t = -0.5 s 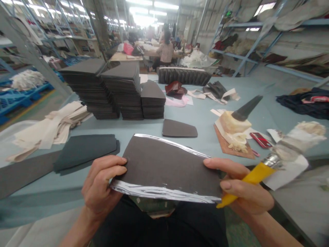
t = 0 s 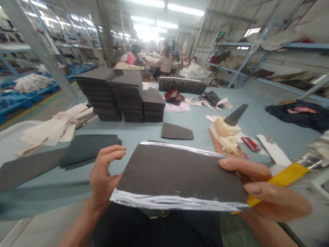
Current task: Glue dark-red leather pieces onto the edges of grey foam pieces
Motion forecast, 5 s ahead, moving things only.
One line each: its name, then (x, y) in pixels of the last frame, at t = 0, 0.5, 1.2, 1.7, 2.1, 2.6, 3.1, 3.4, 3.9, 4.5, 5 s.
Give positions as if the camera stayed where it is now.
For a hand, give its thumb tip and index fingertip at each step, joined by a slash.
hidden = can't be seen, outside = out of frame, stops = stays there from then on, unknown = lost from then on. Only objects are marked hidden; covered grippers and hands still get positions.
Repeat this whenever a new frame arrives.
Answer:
yellow-handled glue brush: (248, 169) (256, 185) (209, 175) (201, 145) (198, 148) (199, 149) (197, 148) (200, 148) (198, 149) stops
grey foam piece with glued edges: (180, 175) (170, 190) (162, 180) (165, 141) (168, 148) (169, 149) (169, 149) (169, 148) (168, 147) (168, 149) (169, 150)
left hand: (132, 163)/(123, 156) (136, 195)/(139, 193) (138, 188)/(134, 194) (143, 143)/(140, 149) (146, 147)/(140, 154) (150, 148)/(143, 154) (150, 150)/(145, 155) (151, 148)/(144, 155) (152, 145)/(144, 153) (151, 147)/(143, 154) (151, 148)/(144, 155)

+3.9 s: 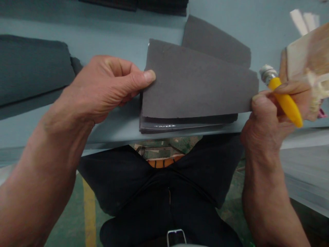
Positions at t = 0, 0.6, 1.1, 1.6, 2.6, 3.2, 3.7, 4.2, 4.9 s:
yellow-handled glue brush: (281, 94) (277, 96) (275, 98) (271, 98) (273, 98) (272, 100) (271, 99) (269, 100) (268, 100)
grey foam piece with glued edges: (198, 82) (196, 88) (197, 91) (195, 90) (195, 91) stops
left hand: (155, 72)/(135, 92) (151, 79)/(132, 95) (152, 83)/(135, 98) (152, 82)/(133, 98) (155, 84)/(134, 100) (154, 86)/(135, 101) (155, 87)/(137, 100) (157, 91)/(140, 101) (156, 95)/(142, 104)
right hand: (252, 103)/(270, 97) (250, 107)/(266, 97) (249, 110)/(266, 101) (243, 104)/(262, 98) (246, 104)/(263, 101) (245, 105)/(264, 103) (245, 106)/(262, 104) (245, 107)/(262, 103) (243, 108)/(259, 104)

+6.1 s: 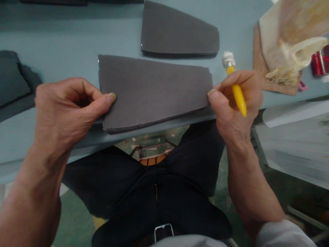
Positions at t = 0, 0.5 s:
yellow-handled glue brush: (234, 84) (262, 61)
grey foam piece with glued edges: (156, 91) (163, 87)
right hand: (207, 91)/(219, 89) (224, 77)/(237, 70)

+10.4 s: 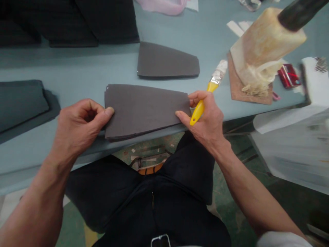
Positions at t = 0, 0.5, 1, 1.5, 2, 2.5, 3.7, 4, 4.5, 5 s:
yellow-handled glue brush: (209, 92) (209, 92) (209, 92) (209, 92) (208, 93) (205, 95) (200, 104) (197, 103) (190, 103) (193, 103)
left hand: (112, 110)/(103, 120) (117, 127)/(105, 120) (116, 128)/(106, 119) (112, 124)/(106, 120) (105, 121)/(104, 122) (102, 124)/(106, 122) (111, 131)/(99, 106) (113, 132)/(96, 103) (120, 131)/(99, 107) (93, 118)/(86, 102)
right hand: (175, 114)/(188, 99) (176, 113)/(189, 99) (177, 113)/(189, 99) (178, 114)/(189, 99) (180, 114)/(191, 101) (181, 113)/(191, 103) (177, 110)/(189, 106) (173, 111)/(185, 105) (168, 112)/(179, 106) (170, 112)/(182, 105)

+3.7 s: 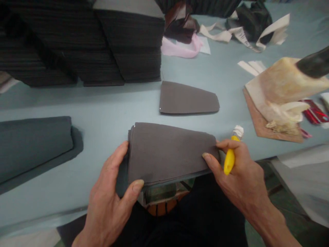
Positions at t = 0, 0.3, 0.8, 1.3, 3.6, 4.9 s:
yellow-handled glue brush: (233, 148) (230, 147) (222, 147) (225, 148) (230, 147) (243, 146)
grey foam piece with glued edges: (172, 152) (170, 152) (168, 152) (168, 152) (166, 155) (173, 150)
left hand: (135, 177)/(125, 146) (137, 178)/(124, 146) (145, 176)/(125, 148) (122, 167)/(112, 141) unknown
right hand: (205, 152)/(216, 146) (201, 152)/(212, 145) (196, 154)/(206, 145) (198, 154)/(208, 144) (189, 165)/(210, 145) (213, 151)/(226, 144)

